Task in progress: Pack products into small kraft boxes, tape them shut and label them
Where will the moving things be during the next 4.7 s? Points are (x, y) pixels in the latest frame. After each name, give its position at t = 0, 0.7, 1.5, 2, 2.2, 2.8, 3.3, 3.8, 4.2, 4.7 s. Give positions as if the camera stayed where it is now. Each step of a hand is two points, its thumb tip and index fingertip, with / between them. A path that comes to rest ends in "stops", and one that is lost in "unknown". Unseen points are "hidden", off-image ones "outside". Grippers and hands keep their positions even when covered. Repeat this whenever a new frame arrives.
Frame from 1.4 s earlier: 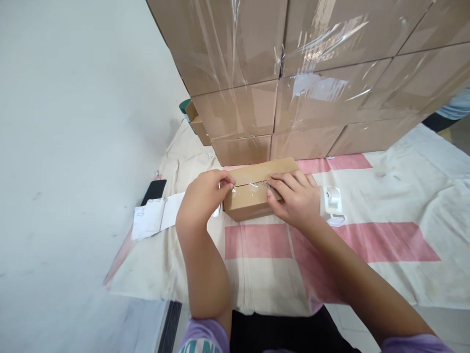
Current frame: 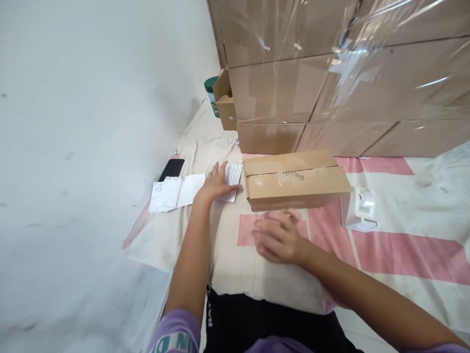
white label sheet: (231, 182) (229, 172) (206, 171) (204, 187) (214, 173) (215, 165) stops
left hand: (239, 186)/(227, 165) (231, 181)/(229, 170) (185, 164)/(200, 161) unknown
right hand: (258, 235)/(255, 237) (238, 239)/(239, 243) (227, 183)/(225, 177) (223, 176)/(226, 181) (224, 176)/(229, 178) (224, 177)/(221, 173) (221, 178)/(217, 179) (219, 179)/(217, 175) (221, 178)/(219, 176) (230, 173)/(225, 178)

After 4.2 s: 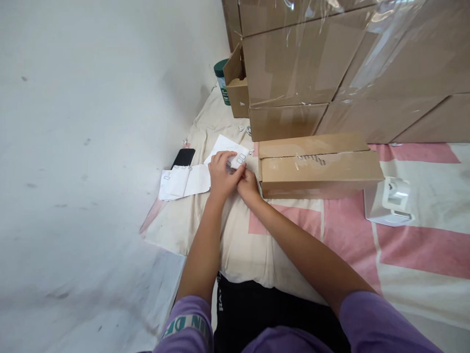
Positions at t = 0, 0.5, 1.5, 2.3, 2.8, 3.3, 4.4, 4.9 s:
taped kraft box: (317, 166) (317, 166) (317, 166) (317, 166) (317, 166) (317, 166) (317, 166) (329, 178)
white label sheet: (228, 150) (227, 151) (236, 158) (237, 155) (236, 154) (230, 157) (227, 160) (227, 160)
left hand: (242, 164)/(237, 156) (235, 169)/(236, 161) (235, 174)/(241, 166) (233, 165)/(234, 161) (232, 164)/(234, 163) (224, 158)/(225, 162) (250, 170)/(249, 164) (312, 233)/(321, 213)
right hand: (233, 166)/(230, 164) (242, 160)/(237, 167) (239, 161)/(242, 168) (240, 159)/(239, 171) (238, 161)/(237, 170) (233, 165)/(233, 174) (296, 248)/(295, 257) (395, 212)/(384, 211)

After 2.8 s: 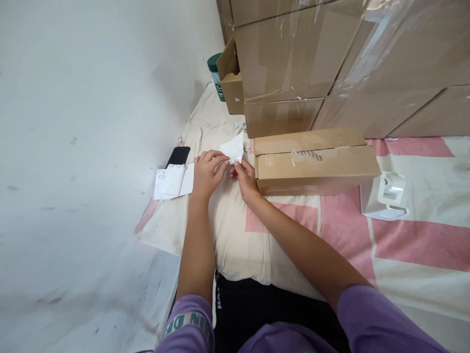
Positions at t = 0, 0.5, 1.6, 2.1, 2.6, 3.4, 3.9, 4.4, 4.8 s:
taped kraft box: (314, 162) (314, 162) (314, 162) (327, 175) (319, 177) (290, 155) (277, 160) stops
white label sheet: (232, 151) (226, 155) (223, 158) stops
small label sticker: hidden hidden hidden (315, 226) (294, 229) (360, 165) (345, 176) (334, 180) (336, 180)
left hand: (228, 162)/(229, 161) (219, 155)/(221, 160) (245, 167)/(245, 161) (308, 230)/(317, 209) (282, 234)/(287, 186) (254, 172)/(250, 152) (256, 174)/(254, 152) stops
right hand: (234, 158)/(233, 168) (229, 162)/(229, 171) (292, 245)/(292, 254) (391, 207)/(380, 207) (310, 228)/(297, 225) (354, 168)/(366, 167) (338, 176)/(346, 175) (335, 186)/(339, 183) (332, 185)/(337, 183)

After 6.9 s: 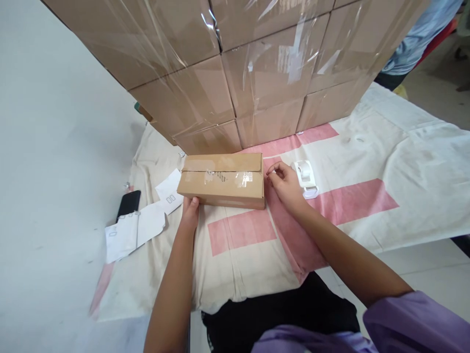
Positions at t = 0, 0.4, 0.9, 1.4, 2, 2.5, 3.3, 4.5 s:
small label sticker: (271, 172) (273, 169) (270, 166) (272, 171) (270, 183) (271, 183) (272, 182) (266, 186)
right hand: (270, 175)/(269, 174) (271, 174)/(270, 170) (269, 171)/(267, 165) (273, 173)/(275, 160) (275, 184)/(269, 185) (273, 186)/(270, 183) (274, 182)/(272, 182) (268, 187)/(267, 186)

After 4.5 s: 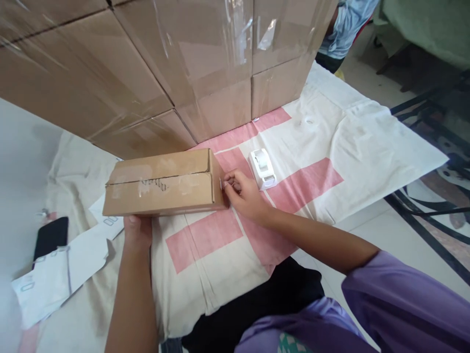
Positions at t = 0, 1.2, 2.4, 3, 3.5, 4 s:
right hand: (224, 184)/(224, 183) (222, 189)/(225, 191) (218, 191)/(219, 190) (220, 188)/(219, 187) (218, 182)/(221, 187) (213, 203)/(217, 156)

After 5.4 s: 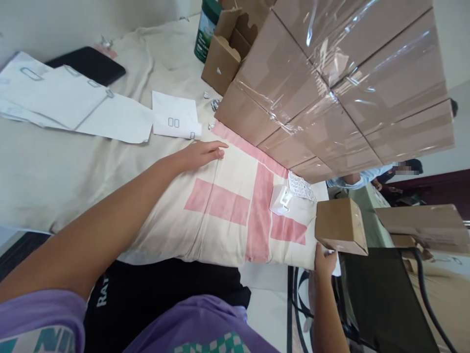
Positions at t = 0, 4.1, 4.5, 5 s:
open kraft box: (230, 47) (314, 212) (311, 237) (287, 257)
green can: (206, 29) hidden hidden (308, 109)

